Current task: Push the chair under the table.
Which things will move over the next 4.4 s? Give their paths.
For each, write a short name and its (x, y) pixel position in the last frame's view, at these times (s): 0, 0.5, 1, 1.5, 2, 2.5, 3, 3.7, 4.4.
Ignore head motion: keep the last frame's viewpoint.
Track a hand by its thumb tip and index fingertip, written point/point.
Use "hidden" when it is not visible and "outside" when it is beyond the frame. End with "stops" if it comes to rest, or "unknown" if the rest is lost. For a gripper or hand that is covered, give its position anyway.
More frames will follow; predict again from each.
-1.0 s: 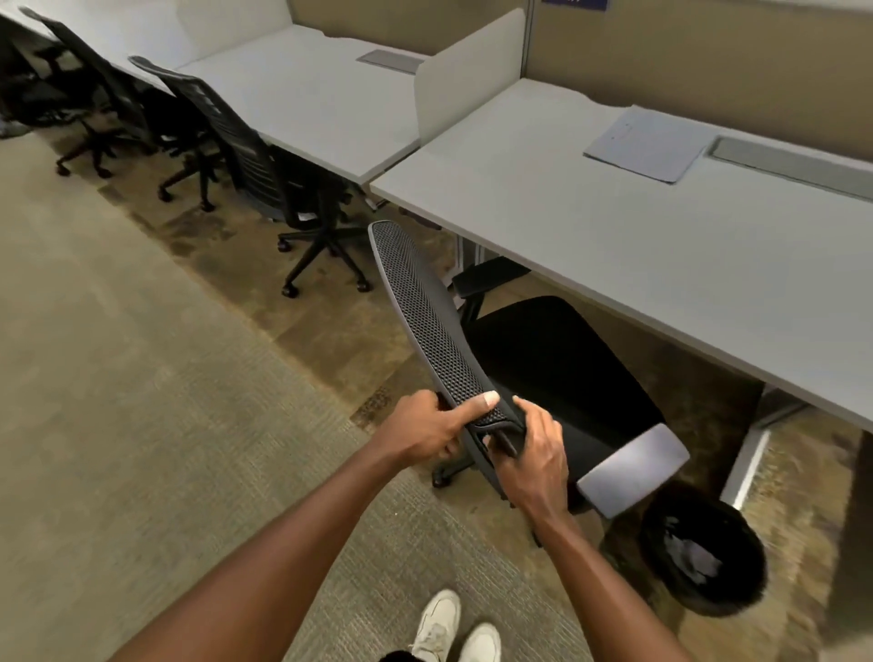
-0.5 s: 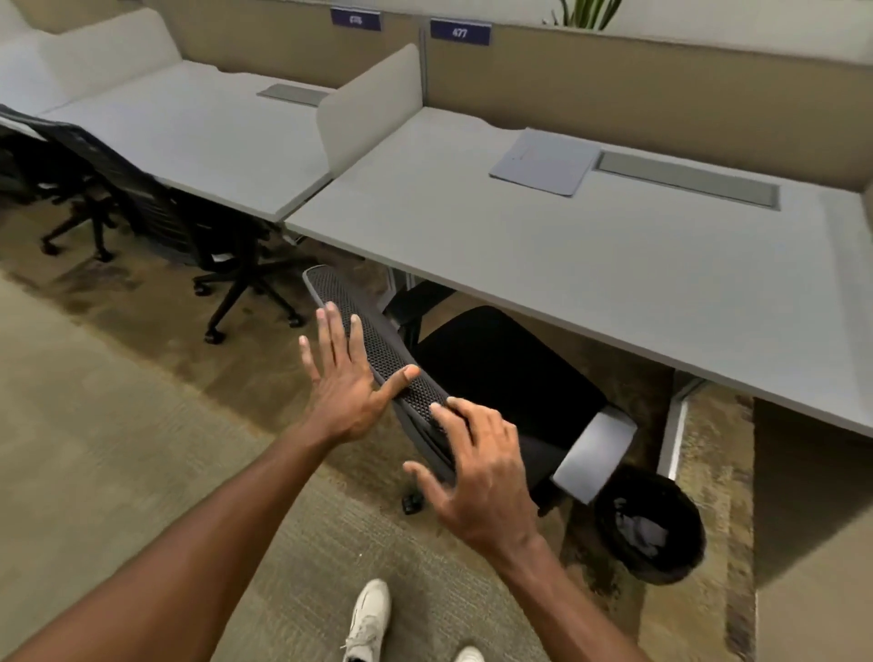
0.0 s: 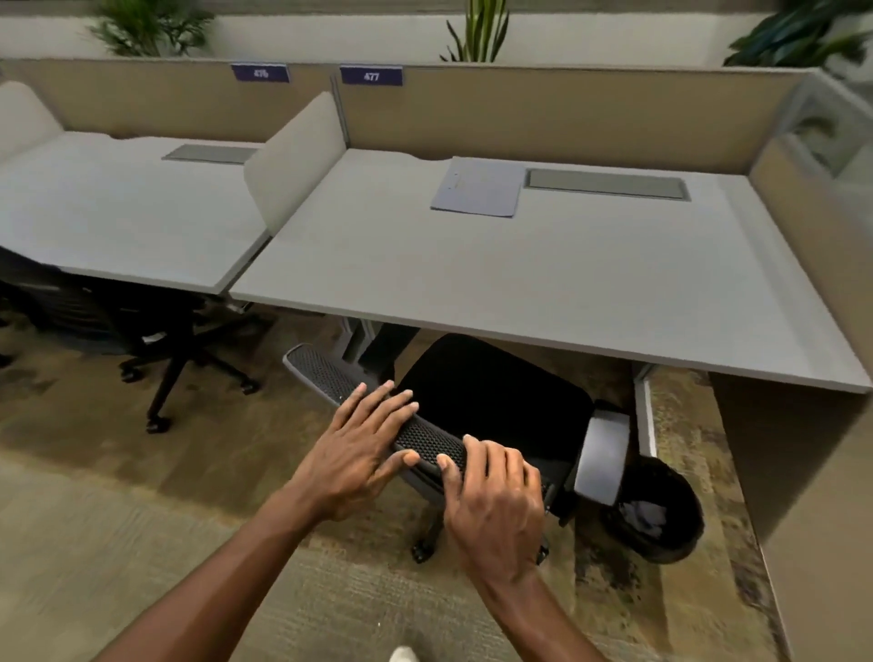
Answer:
black mesh-back office chair: (457, 430) (443, 426) (461, 411) (509, 378) (531, 349) (519, 342) (493, 339) (471, 334) (461, 347)
left hand: (413, 451)/(413, 401) (351, 393)/(350, 361) (404, 365)/(394, 377) (450, 337)/(434, 352) (459, 312)/(444, 327) (441, 299)/(424, 318) (428, 297)/(407, 321) (417, 289)/(397, 312) (423, 264)/(402, 245)
right hand: (449, 456)/(476, 446) (504, 440)/(518, 451) (561, 400)/(573, 412) (595, 356)/(605, 365) (595, 327)/(607, 336) (571, 321)/(584, 330) (555, 322)/(567, 331) (535, 317)/(551, 326) (510, 289)/(541, 275)

